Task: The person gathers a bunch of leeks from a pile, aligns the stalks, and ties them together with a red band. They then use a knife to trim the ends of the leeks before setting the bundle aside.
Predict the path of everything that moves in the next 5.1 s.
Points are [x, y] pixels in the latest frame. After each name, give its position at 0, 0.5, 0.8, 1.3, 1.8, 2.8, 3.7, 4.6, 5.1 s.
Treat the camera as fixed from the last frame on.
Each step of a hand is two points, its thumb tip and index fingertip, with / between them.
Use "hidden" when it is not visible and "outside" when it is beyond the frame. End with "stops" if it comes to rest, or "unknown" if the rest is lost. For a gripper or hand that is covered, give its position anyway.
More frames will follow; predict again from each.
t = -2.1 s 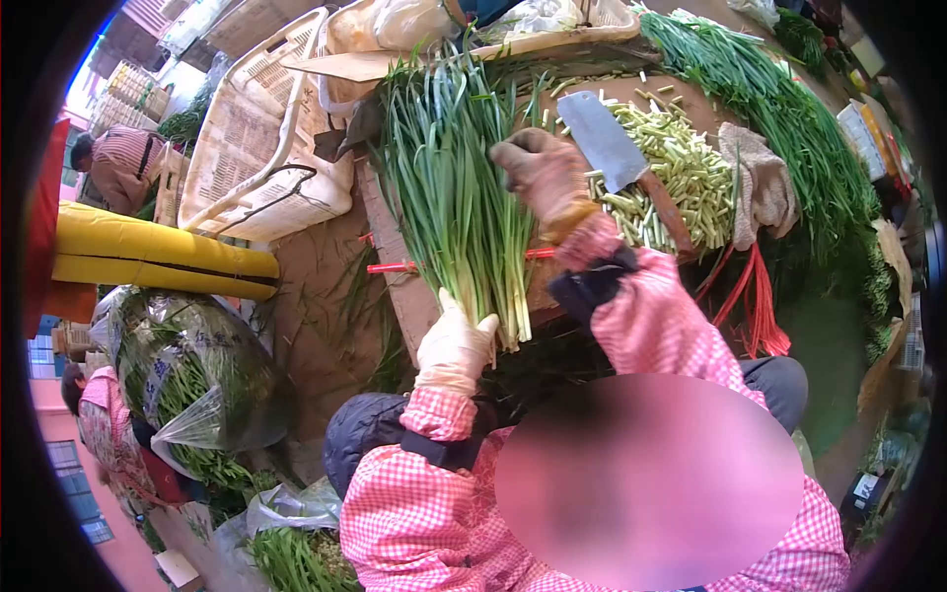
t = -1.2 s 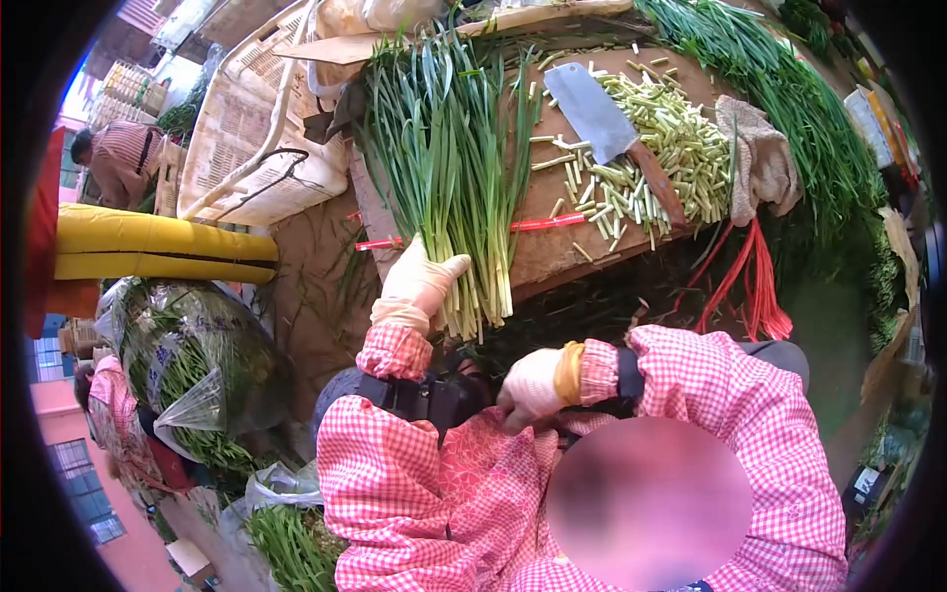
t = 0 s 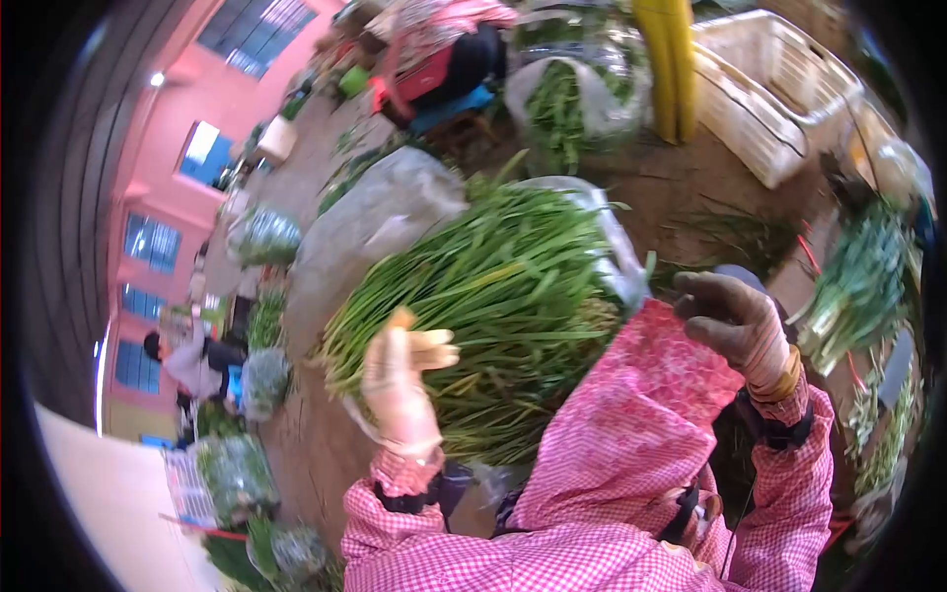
bunch of untrimmed leeks: hidden hidden [505, 434] [541, 436] [538, 428] [522, 410] [533, 419] [480, 377] [558, 342]
left hand: [395, 335]/[408, 314] [352, 426]/[367, 420] [367, 435]/[378, 430] [491, 468]/[481, 455] [495, 470]/[484, 459] [399, 450]/[432, 431] [414, 441]/[449, 424] [431, 470]/[421, 448] [513, 381]/[523, 371]
right hand: [692, 331]/[685, 282] [422, 420]/[410, 400] [470, 449]/[449, 434] [491, 481]/[471, 447] [491, 481]/[467, 435] [469, 463]/[461, 434] [464, 482]/[443, 437] [470, 385]/[463, 326] [517, 368]/[518, 292]

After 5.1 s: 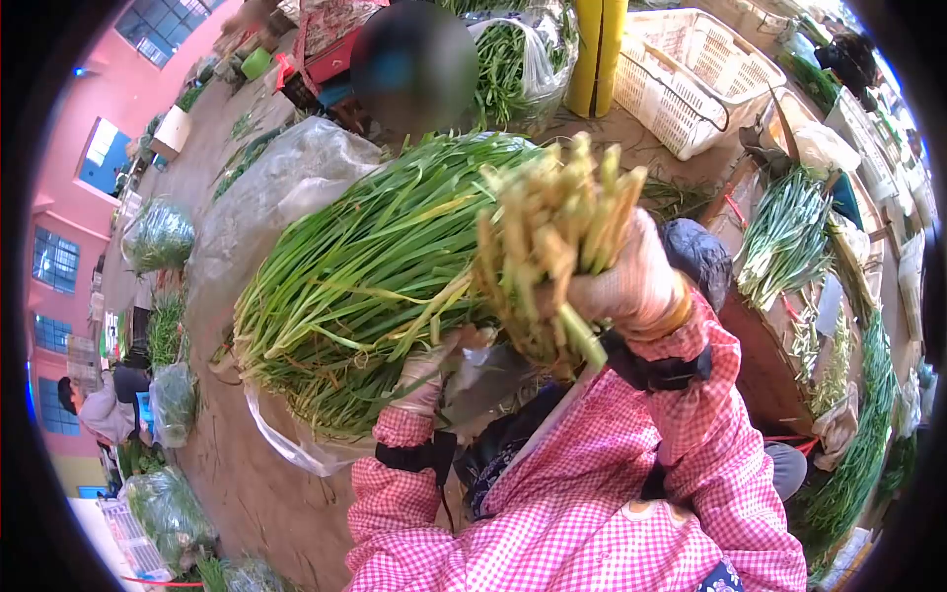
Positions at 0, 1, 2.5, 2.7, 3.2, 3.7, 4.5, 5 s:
bunch of untrimmed leeks: [536, 281] [650, 209] [818, 358] [807, 359] [830, 370] [897, 372] [819, 367] [838, 424]
left hand: [466, 345]/[474, 333] [671, 251]/[652, 191] [795, 337]/[799, 374] [798, 339]/[799, 377] [801, 376]/[791, 381] unknown
right hand: [537, 293]/[521, 203] [632, 188]/[630, 115] [771, 406]/[784, 381] [795, 456]/[823, 403] [875, 361]/[861, 345] unknown

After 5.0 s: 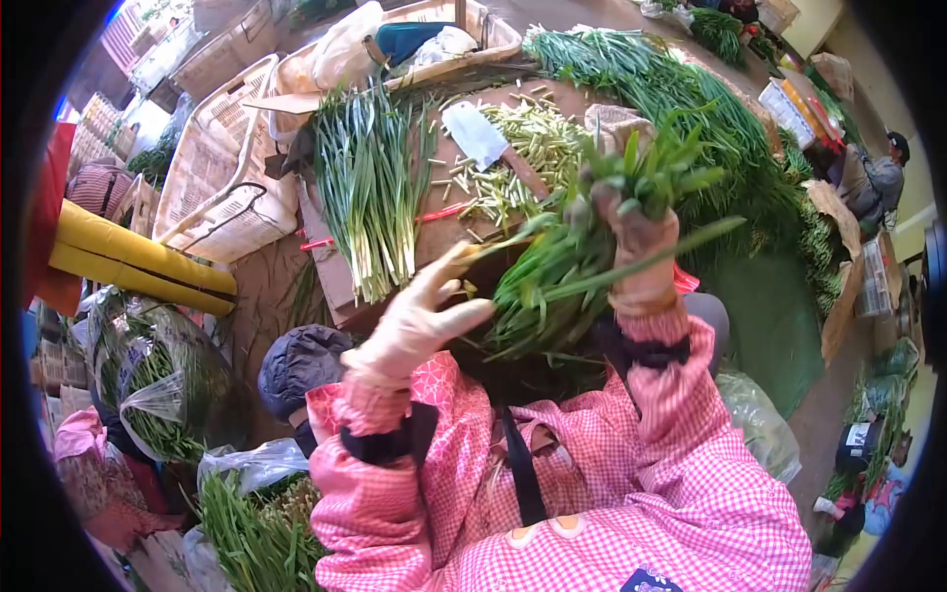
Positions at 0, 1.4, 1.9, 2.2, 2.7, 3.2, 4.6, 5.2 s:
bunch of untrimmed leeks: [570, 259] [474, 477] [303, 452] [299, 450] [308, 443] [293, 373] [317, 414] [296, 435]
left hand: [484, 307]/[470, 246] [335, 568]/[361, 554] [96, 441]/[109, 448] [150, 435]/[142, 425] [123, 401]/[130, 399] [135, 431]/[144, 422] [184, 496]/[185, 491] [158, 514]/[157, 510]
right hand: [621, 203]/[581, 180] [446, 442]/[326, 358] [378, 405]/[372, 404] [386, 416]/[373, 425] [458, 438]/[436, 427] [561, 365]/[549, 355] [527, 334]/[534, 304] [385, 338]/[386, 331]

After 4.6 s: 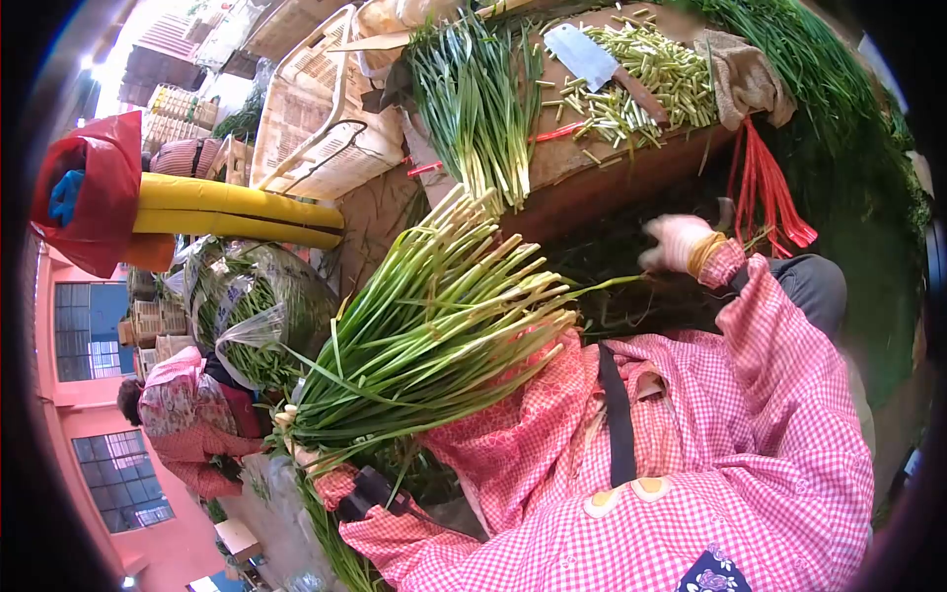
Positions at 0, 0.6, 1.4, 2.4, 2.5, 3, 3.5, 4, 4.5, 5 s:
bunch of untrimmed leeks: [422, 337] [395, 358] [395, 358] [404, 349] [401, 349] [401, 352] [383, 334] [390, 340] stops
left hand: [272, 420]/[275, 415] [239, 439]/[238, 434] [255, 432]/[259, 425] [273, 428]/[282, 421] [272, 428]/[281, 420] [276, 427]/[284, 418] [258, 411]/[265, 401] [269, 417]/[274, 406] [267, 426]/[276, 415] [269, 425]/[278, 407]
right hand: [646, 264]/[653, 233] [497, 259]/[499, 252] [538, 224]/[535, 223] [594, 297]/[575, 257] [535, 337]/[513, 307] [608, 269]/[611, 242] [580, 207]/[584, 204] [504, 335]/[522, 312] [510, 285]/[512, 272] [487, 308]/[485, 276]

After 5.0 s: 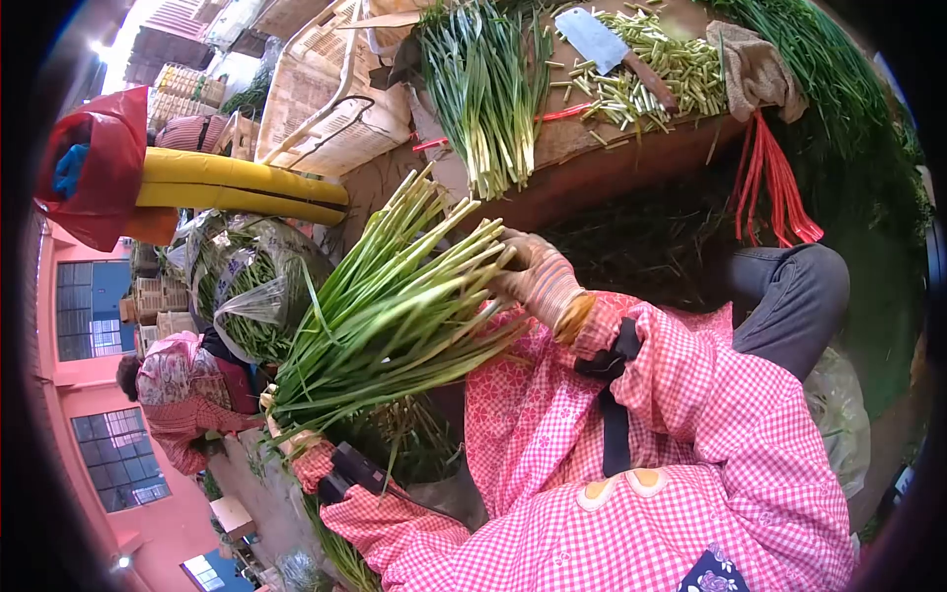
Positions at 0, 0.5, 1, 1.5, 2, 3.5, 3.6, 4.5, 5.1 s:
bunch of untrimmed leeks: [388, 314] [393, 314] [389, 311] [394, 312] [392, 311] [396, 309] [395, 314] [387, 321] [391, 340]
left hand: [262, 397]/[272, 379] [267, 398]/[274, 384] [282, 397]/[284, 381] [264, 393]/[277, 374] [268, 399]/[281, 379] [270, 393]/[279, 381] [269, 394]/[279, 383] [258, 398]/[267, 390] [251, 399]/[257, 389]
right hand: [485, 282]/[484, 250] [530, 277]/[529, 271] [522, 294]/[519, 298] [539, 292]/[534, 255] [656, 211]/[657, 203] [511, 326]/[520, 305] [490, 352]/[487, 329] [570, 220]/[567, 219] [504, 293]/[503, 264]

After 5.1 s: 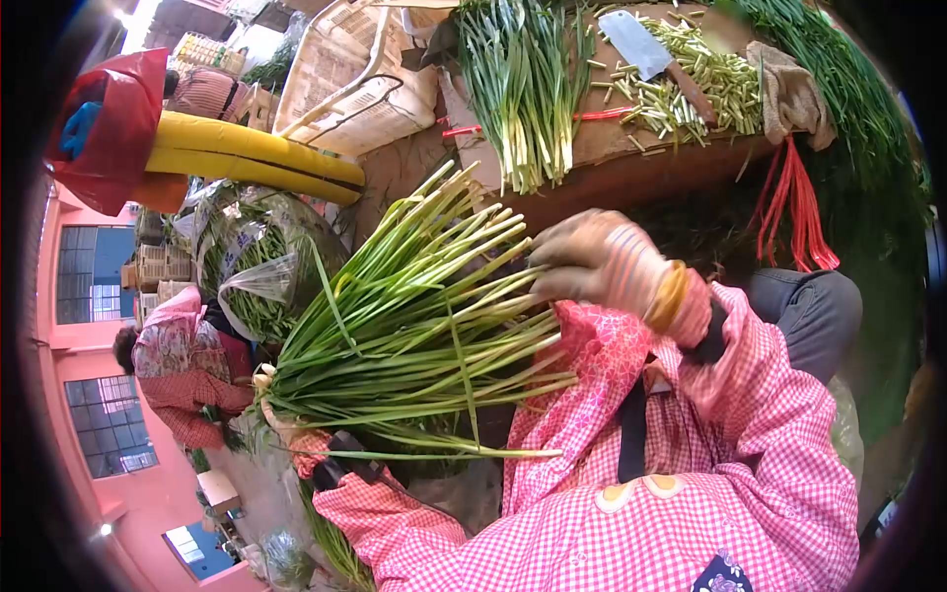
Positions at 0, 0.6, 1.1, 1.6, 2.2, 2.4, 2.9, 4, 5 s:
bunch of untrimmed leeks: [407, 329] [403, 321] [408, 319] [404, 331] [406, 341] [406, 337] [389, 339] [409, 332] [417, 342]
left hand: [255, 381]/[262, 371] [255, 391]/[255, 376] [249, 395]/[247, 380] [254, 404]/[256, 392] [249, 406]/[247, 397] [249, 405]/[247, 386] [243, 397]/[250, 396] [257, 402]/[261, 388] [259, 400]/[261, 392]
right hand: [546, 292]/[544, 262] [613, 233]/[622, 223] [530, 257]/[533, 228] [521, 251]/[526, 224] [658, 207]/[662, 206] [656, 227]/[660, 214] [485, 257]/[487, 239] [513, 429]/[518, 420] [572, 284]/[561, 281]

